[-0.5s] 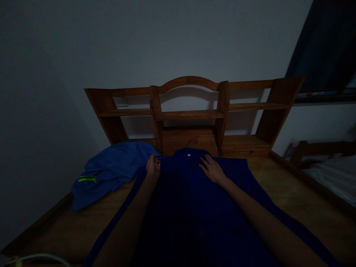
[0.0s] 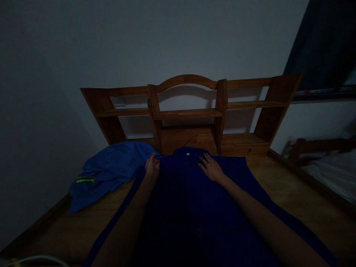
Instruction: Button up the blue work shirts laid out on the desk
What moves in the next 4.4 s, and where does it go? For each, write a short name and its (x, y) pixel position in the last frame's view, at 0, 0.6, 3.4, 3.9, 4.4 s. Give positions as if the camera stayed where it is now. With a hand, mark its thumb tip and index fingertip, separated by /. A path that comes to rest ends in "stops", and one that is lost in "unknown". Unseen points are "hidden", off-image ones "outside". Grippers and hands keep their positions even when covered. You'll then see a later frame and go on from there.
dark navy blue work shirt: (195, 208) (194, 208) hidden hidden (208, 207)

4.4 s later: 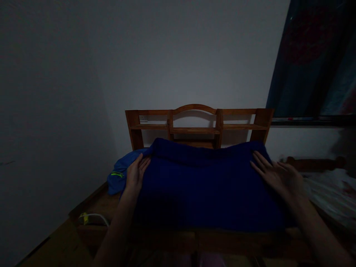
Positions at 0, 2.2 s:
dark navy blue work shirt: (206, 189) (207, 203)
left hand: (144, 157)/(147, 156) (186, 188)/(185, 178)

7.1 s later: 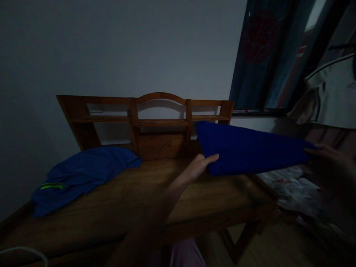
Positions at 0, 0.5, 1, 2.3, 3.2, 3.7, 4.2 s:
dark navy blue work shirt: (245, 150) (234, 178) (231, 182) (231, 178) stops
blue work shirt with neon stripes: (86, 173) (86, 173) (86, 173) (88, 169) (137, 176) (148, 158) (148, 167)
left hand: (219, 157)/(222, 159) (221, 191)/(223, 203) (217, 197)/(213, 209) (80, 152)/(82, 147) (184, 157)/(186, 139) (145, 175)/(145, 162) (121, 159)/(123, 151)

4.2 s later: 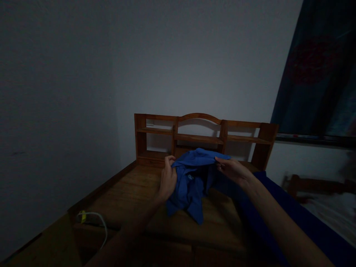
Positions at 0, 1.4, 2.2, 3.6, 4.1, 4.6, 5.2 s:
blue work shirt with neon stripes: (194, 177) (219, 180) (212, 197) (204, 146) (203, 159) (201, 169) (199, 202)
left hand: (174, 165)/(176, 159) (174, 169)/(179, 165) (187, 179)/(193, 169) (168, 102)/(168, 100) unknown
right hand: (217, 159)/(216, 160) (263, 146)/(258, 138) (239, 182)/(243, 191) (246, 104)/(250, 93) unknown

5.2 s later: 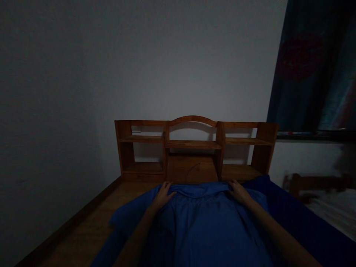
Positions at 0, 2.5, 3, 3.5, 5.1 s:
blue work shirt with neon stripes: (200, 226) (199, 249) (198, 250) (207, 253) (214, 252)
right hand: (230, 190)/(226, 186) (232, 190)/(229, 189) (232, 190)/(229, 189) (247, 219)/(248, 206) unknown

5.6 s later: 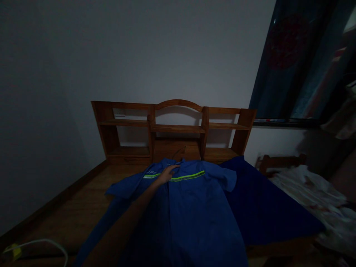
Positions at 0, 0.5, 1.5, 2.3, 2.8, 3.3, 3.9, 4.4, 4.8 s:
blue work shirt with neon stripes: (175, 211) (174, 206) (171, 203) (171, 205) (171, 205) (171, 204) (170, 207) stops
left hand: (174, 173)/(181, 166) (176, 165)/(179, 161) (167, 176)/(168, 167) (167, 173)/(168, 166) (168, 175)/(169, 174) (167, 169)/(167, 170) (169, 173)/(168, 171) stops

